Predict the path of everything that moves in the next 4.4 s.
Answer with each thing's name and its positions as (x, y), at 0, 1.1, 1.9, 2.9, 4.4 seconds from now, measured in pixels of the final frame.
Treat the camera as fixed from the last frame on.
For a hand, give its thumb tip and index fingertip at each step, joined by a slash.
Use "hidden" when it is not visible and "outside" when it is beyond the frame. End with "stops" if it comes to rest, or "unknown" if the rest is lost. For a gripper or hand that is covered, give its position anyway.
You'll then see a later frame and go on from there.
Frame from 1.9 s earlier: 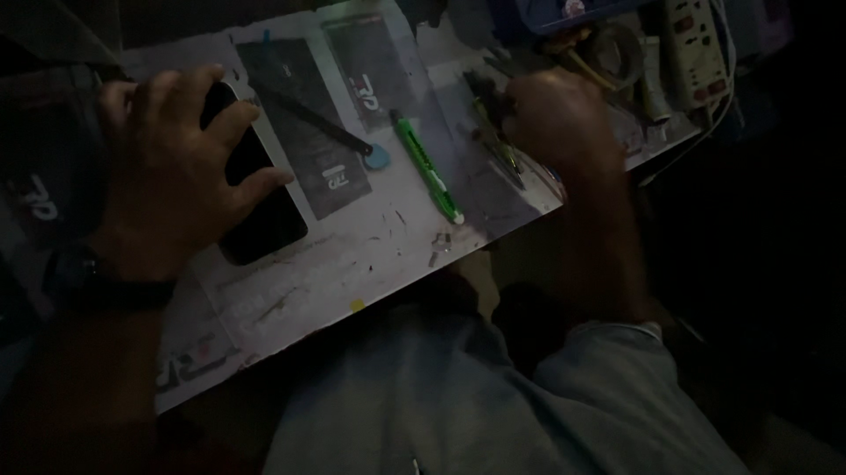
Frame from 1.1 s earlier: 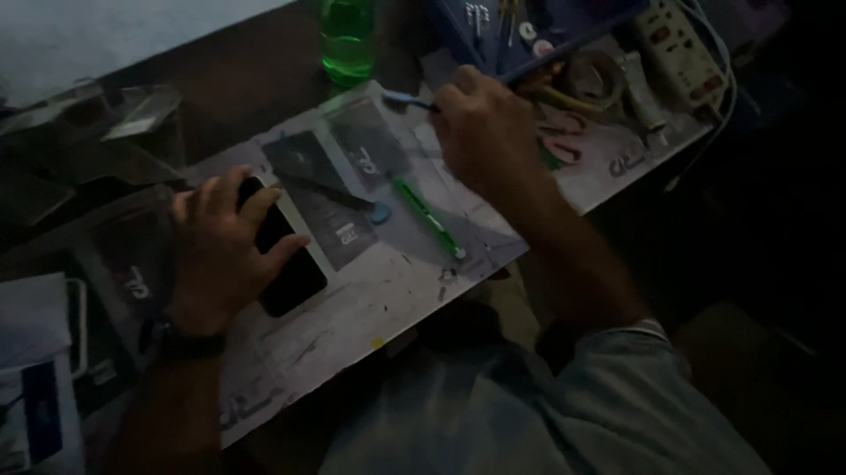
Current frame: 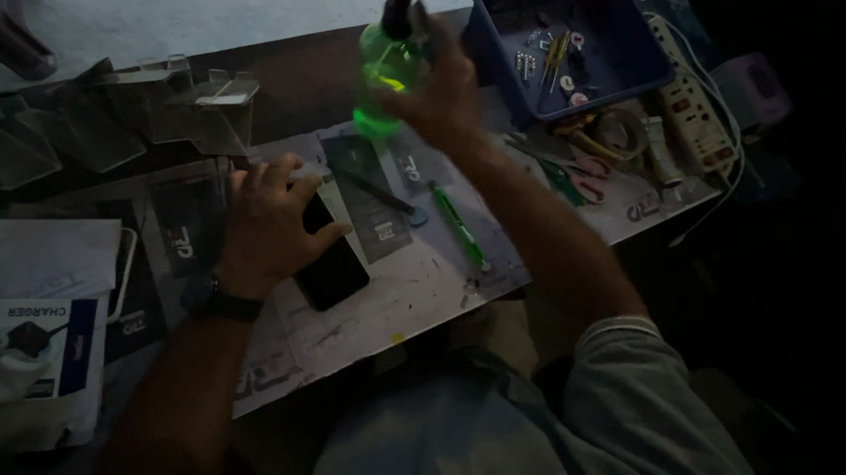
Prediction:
mint green smartphone: (326, 253) (326, 253) (326, 253) (326, 253) (317, 271)
blue toothbrush: (426, 37) (414, 114) (412, 100) (418, 117) (446, 176)
green spray bottle: (387, 77) (377, 93) (385, 73) (389, 66) (343, 130)
left hand: (346, 232)/(318, 181) (363, 45)/(359, 9) (360, 31)/(356, 1) outside/(355, 9) (305, 260)/(333, 238)
right hand: (369, 85)/(405, 19) (394, 100)/(390, 41) (394, 97)/(393, 41) (409, 100)/(388, 47) (418, 180)/(414, 157)

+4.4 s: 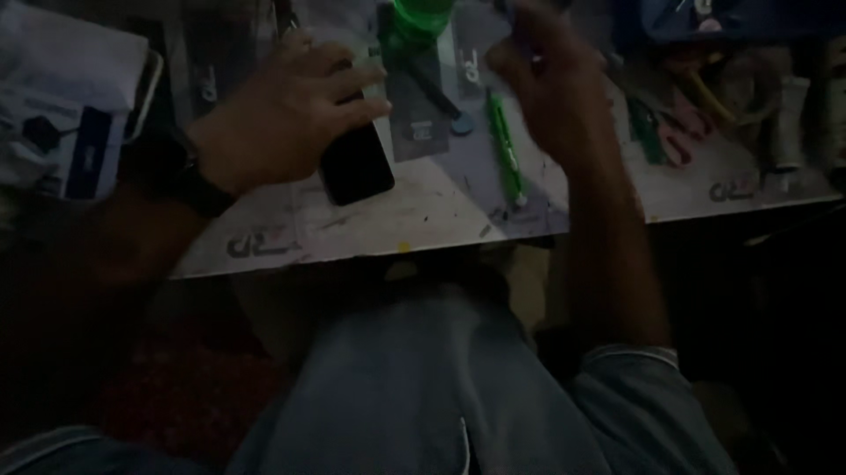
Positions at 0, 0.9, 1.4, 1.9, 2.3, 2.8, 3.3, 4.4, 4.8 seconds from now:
mint green smartphone: (350, 139) (336, 136) (346, 69) (350, 81) (358, 90) (357, 93) (354, 97) stops
blue toothbrush: (529, 55) (450, 83) (424, 93) (412, 122) (412, 127) (405, 130) (418, 111) (431, 104) (416, 118)
left hand: (340, 121)/(376, 104) (308, 129)/(336, 117) (355, 79)/(360, 15) (373, 88)/(362, 25) (374, 81)/(369, 34) (375, 83)/(369, 41) stops
right hand: (492, 59)/(498, 26) (472, 116)/(467, 81) (429, 120)/(420, 66) (417, 139)/(392, 103) (421, 136)/(393, 103) (408, 142)/(385, 108) (420, 134)/(395, 102) (436, 116)/(414, 80) (426, 130)/(396, 102)

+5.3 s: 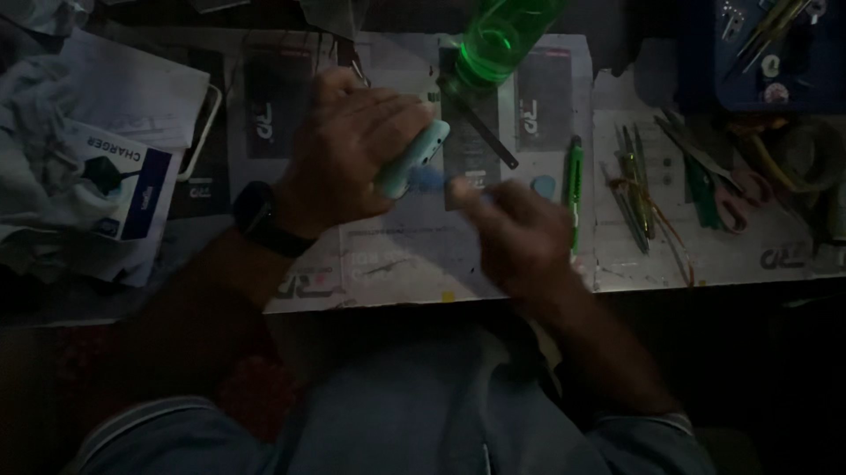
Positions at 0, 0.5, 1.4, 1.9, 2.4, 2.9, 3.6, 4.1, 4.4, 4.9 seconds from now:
mint green smartphone: (411, 158) (403, 146) (433, 128) (432, 158) (414, 164) (414, 164) (414, 164) (414, 164) (414, 164) (423, 175)
blue toothbrush: (469, 193) (438, 222) (517, 134) (624, 17) (592, 11) (593, 6) outside (749, 123) (708, 163) (561, 144)
green spray bottle: (504, 34) (504, 34) (504, 34) (504, 34) outside outside outside hidden hidden hidden
left hand: (419, 146)/(427, 112) (412, 140)/(415, 101) (454, 155)/(447, 108) (471, 217)/(484, 132) outside outside outside unknown
right hand: (471, 199)/(452, 184) (447, 229)/(419, 209) (533, 142)/(525, 82) (615, 46)/outside (598, 37)/outside (599, 34)/outside (604, 20)/outside outside (804, 131)/outside (563, 159)/(584, 117)

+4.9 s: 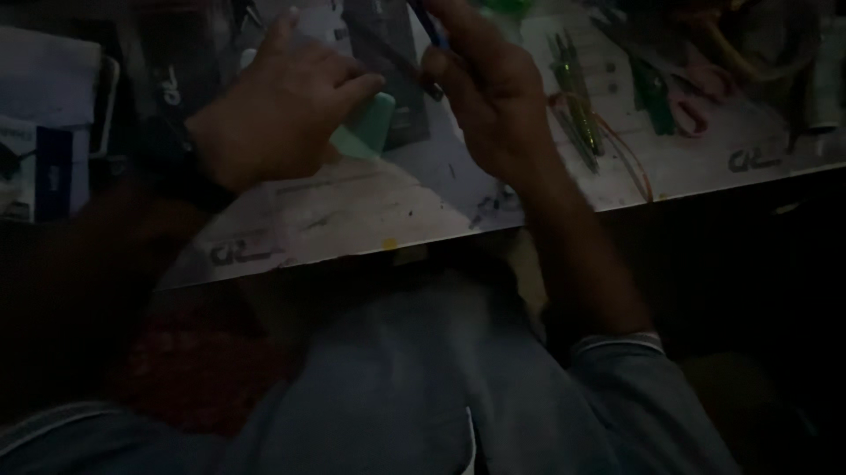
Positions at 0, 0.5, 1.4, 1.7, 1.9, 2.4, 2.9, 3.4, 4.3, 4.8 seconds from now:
mint green smartphone: (354, 121) (332, 93) (299, 37) (302, 37) (301, 40) (280, 13) (263, 35) (323, 37) (366, 84) (366, 84)
blue toothbrush: (434, 33) (443, 25) (371, 68) (376, 64) (368, 79) (338, 110) (379, 29) outside outside outside
left hand: (339, 136)/(375, 76) (330, 125)/(344, 44) (326, 60)/outside (327, 56)/outside (329, 60)/outside (336, 47)/outside (321, 55)/outside (358, 117)/outside outside outside
right hand: (444, 52)/outside (447, 63)/(443, 4) (381, 73)/(343, 50) (381, 75)/(340, 54) (375, 78)/(337, 57) (359, 115)/(304, 111) (381, 38)/(346, 2) (448, 0)/outside outside outside

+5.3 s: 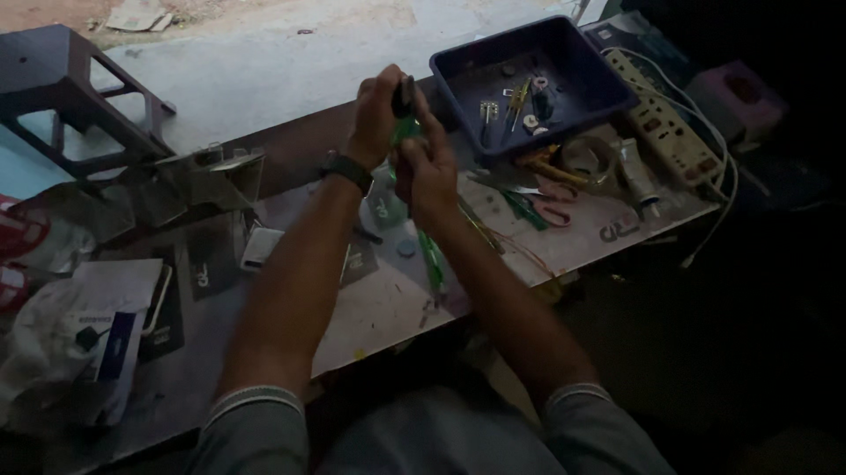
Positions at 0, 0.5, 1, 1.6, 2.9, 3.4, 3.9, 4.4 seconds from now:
mint green smartphone: (267, 249) (267, 249) (267, 249) (267, 249) (267, 249) (245, 257) (192, 240) (144, 238)
blue toothbrush: (406, 132) (423, 126) (405, 132) (413, 130) (422, 161) (361, 217) (361, 203) (331, 230)
green spray bottle: (403, 135) (402, 144) (398, 148) (399, 138) (381, 143) (325, 147) stops
left hand: (393, 62)/(411, 91) (395, 66)/(412, 95) (397, 82)/(408, 95) (390, 73)/(411, 101) (345, 101)/(361, 103) (300, 287)/(313, 242) (298, 264)/(298, 203) (292, 246)/(270, 203)
right hand: (405, 144)/(417, 94) (417, 132)/(424, 91) (405, 139)/(419, 100) (408, 140)/(423, 99) (424, 145)/(433, 111) (375, 232)/(353, 214) (372, 222)/(350, 189) (344, 245)/(309, 219)

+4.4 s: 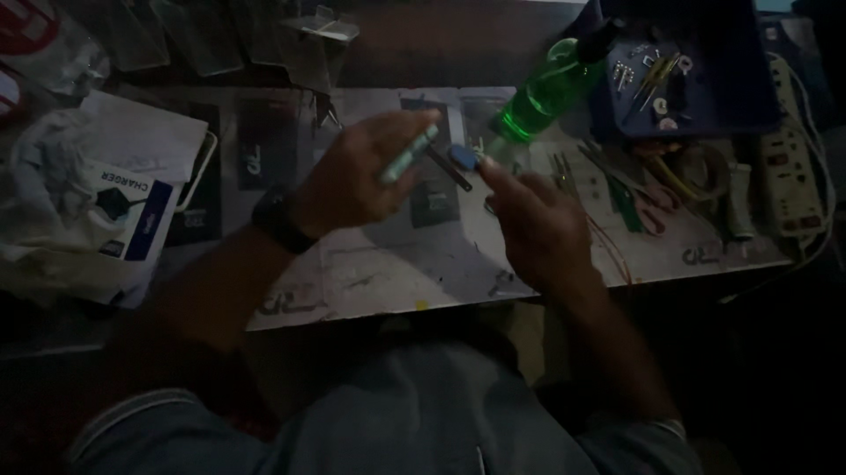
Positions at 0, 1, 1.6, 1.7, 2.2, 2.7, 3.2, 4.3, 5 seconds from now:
mint green smartphone: (407, 154) (416, 168) (417, 171) (416, 174) (419, 168) (414, 166) (413, 163) (413, 168) (420, 160)
blue toothbrush: (492, 177) (474, 178) (465, 191) (482, 173) (463, 191) (469, 183) (458, 198) (448, 180) (438, 190)
left hand: (421, 169)/(433, 114) (426, 158)/(448, 125) (430, 163)/(447, 129) (430, 164)/(446, 127) (421, 162)/(444, 126) (424, 163)/(442, 120) stops
right hand: (489, 196)/(481, 156) (477, 192)/(460, 168) (470, 197)/(459, 172) (477, 189)/(468, 161) (465, 204)/(455, 179) (461, 199)/(453, 171) (458, 201)/(445, 178) (446, 192)/(448, 163) (441, 206)/(433, 181)

